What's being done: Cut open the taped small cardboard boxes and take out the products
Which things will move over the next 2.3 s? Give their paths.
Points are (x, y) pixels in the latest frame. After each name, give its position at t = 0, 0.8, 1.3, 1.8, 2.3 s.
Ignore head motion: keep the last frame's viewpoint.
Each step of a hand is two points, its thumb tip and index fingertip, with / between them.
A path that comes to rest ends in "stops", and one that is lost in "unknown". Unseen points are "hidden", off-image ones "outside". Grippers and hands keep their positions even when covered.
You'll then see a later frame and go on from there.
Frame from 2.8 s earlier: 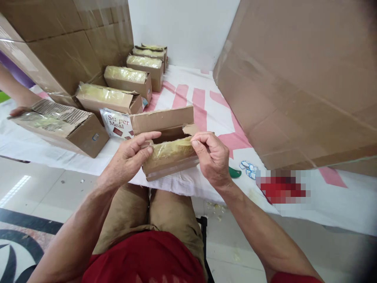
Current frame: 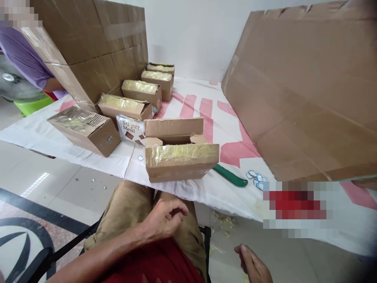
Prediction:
open small cardboard box with yellow tape: (180, 153) (173, 148) (172, 146) (171, 147) (174, 147)
left hand: (179, 216)/(187, 217) (147, 148)/(150, 151) (147, 150)/(150, 152) (139, 144)/(141, 145) (146, 149)/(149, 151)
right hand: (238, 244)/(234, 252) (161, 144)/(156, 142) (159, 148)/(155, 152) (172, 158)/(164, 159) (159, 148)/(155, 149)

